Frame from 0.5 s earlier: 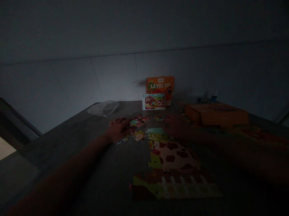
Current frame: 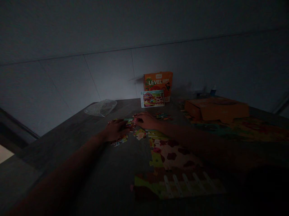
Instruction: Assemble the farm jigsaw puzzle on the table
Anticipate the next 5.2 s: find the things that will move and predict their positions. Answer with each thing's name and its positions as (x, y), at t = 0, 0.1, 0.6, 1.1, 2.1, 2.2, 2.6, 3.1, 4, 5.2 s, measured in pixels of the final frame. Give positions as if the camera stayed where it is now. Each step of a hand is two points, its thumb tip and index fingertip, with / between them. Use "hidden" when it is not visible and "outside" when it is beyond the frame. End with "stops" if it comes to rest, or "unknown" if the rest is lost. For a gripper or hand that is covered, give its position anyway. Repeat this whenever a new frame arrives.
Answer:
pink and green puzzle piece: hidden hidden (134, 121) (134, 124) (131, 123) (131, 123) (130, 124) (130, 126) (128, 127) hidden
left hand: (129, 130)/(128, 124) (129, 130)/(128, 124) (130, 129)/(130, 123) (135, 127)/(134, 126) (130, 123)/(129, 124) (129, 124)/(129, 124) (127, 123)/(127, 125) (128, 126)/(128, 123) (129, 128)/(125, 127) (135, 145)/(134, 135)
right hand: (135, 123)/(135, 122) (136, 124)/(137, 122) (136, 124)/(139, 121) (136, 122)/(136, 119) (136, 123)/(137, 120) (136, 122)/(137, 120) (138, 123)/(138, 122) (159, 156)/(155, 151) (165, 150)/(157, 146) (164, 150)/(157, 145)

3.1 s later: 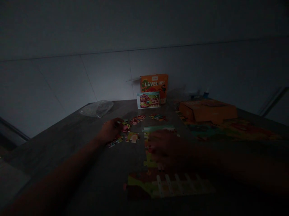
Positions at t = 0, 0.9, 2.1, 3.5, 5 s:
left hand: (123, 126)/(123, 123) (124, 128)/(120, 128) (130, 145)/(129, 135) (132, 133)/(129, 134) (115, 129)/(113, 126)
right hand: (153, 155)/(149, 151) (159, 150)/(151, 145) stops

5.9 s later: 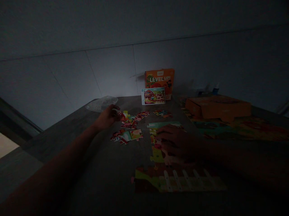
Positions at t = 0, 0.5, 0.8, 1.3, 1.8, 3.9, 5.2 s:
red and lime puzzle piece: (123, 115) (148, 145) (148, 152) (147, 154) (146, 157) hidden hidden
orange and green puzzle piece: hidden hidden hidden hidden hidden (154, 110) (155, 124)
left hand: (123, 117)/(119, 111) (144, 142)/(138, 146) (143, 151)/(135, 154) (146, 150)/(135, 158) (145, 157)/(135, 162) (140, 135)/(140, 134) (144, 124)/(140, 127)
right hand: (163, 146)/(156, 142) (163, 147)/(156, 141) (163, 146)/(156, 141) (163, 146)/(156, 141) (163, 146)/(156, 141) (150, 108)/(152, 110) (159, 129)/(162, 132)

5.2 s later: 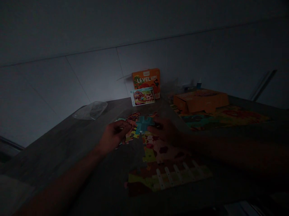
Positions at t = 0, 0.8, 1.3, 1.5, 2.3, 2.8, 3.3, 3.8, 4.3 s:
orange and green puzzle piece: (144, 125) (144, 145) (143, 133) (141, 134) (140, 149) (142, 132) (153, 121) (152, 116) (152, 116)
blue, yellow and brown puzzle piece: (131, 123) (138, 134) (134, 124) (133, 123) (124, 126) (124, 125) (130, 122) (141, 132) (142, 138)
left hand: (133, 126)/(130, 130) (139, 143)/(142, 131) (136, 136)/(139, 132) (135, 132)/(138, 131) (125, 129)/(125, 125) (125, 127)/(126, 124) (130, 128)/(129, 117) (137, 142)/(138, 119) (126, 135)/(130, 133)
right hand: (148, 129)/(152, 132) (154, 139)/(140, 133) (151, 126)/(156, 138) (147, 134)/(151, 139) (148, 145)/(153, 150) (149, 129)/(156, 136) (155, 118)/(156, 116) (146, 132)/(151, 137) (146, 132)/(153, 137)

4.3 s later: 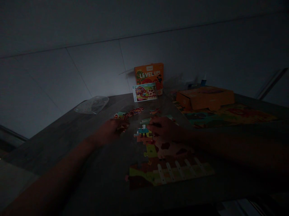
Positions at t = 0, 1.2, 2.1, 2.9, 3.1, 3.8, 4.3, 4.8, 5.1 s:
blue, yellow and brown puzzle piece: (144, 133) (137, 138) (136, 136) hidden hidden hidden hidden hidden hidden
mint green puzzle piece: (120, 114) (120, 114) (120, 114) (120, 114) (120, 114) (117, 115) (139, 129) (148, 118) (148, 118)
left hand: (127, 130)/(132, 128) (137, 140)/(132, 142) (137, 145)/(131, 137) unknown
right hand: (148, 127)/(155, 133) (149, 126)/(155, 131) (149, 138)/(143, 134) (158, 126)/(154, 128) (160, 127)/(153, 126) (156, 130)/(147, 130) (146, 140)/(147, 133) (153, 120)/(152, 123) (153, 119)/(152, 122)

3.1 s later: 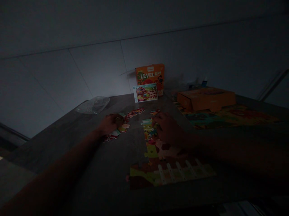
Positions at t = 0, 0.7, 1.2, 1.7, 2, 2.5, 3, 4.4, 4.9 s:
peach and lime puzzle piece: (125, 127) (125, 127) (125, 127) (125, 127) (125, 127) (125, 127) (125, 127) (133, 135) (142, 152)
mint green puzzle piece: (121, 115) (119, 116) (140, 129) (149, 119) (149, 118) (149, 122) (149, 123) (151, 124) (151, 124)
left hand: (124, 121)/(123, 121) (118, 114)/(115, 108) (138, 128)/(138, 128) (124, 121)/(120, 117) (125, 125)/(122, 121) (114, 129)/(115, 126) (111, 126)/(111, 123) (129, 140)/(133, 134) (134, 163)/(145, 146)
right hand: (160, 128)/(154, 127) (157, 131)/(148, 131) (147, 141)/(147, 134) (154, 121)/(153, 124) (154, 120)/(152, 122) (154, 122)/(154, 126) (153, 122)/(153, 126) (155, 123)/(155, 122) (155, 124)/(154, 122)

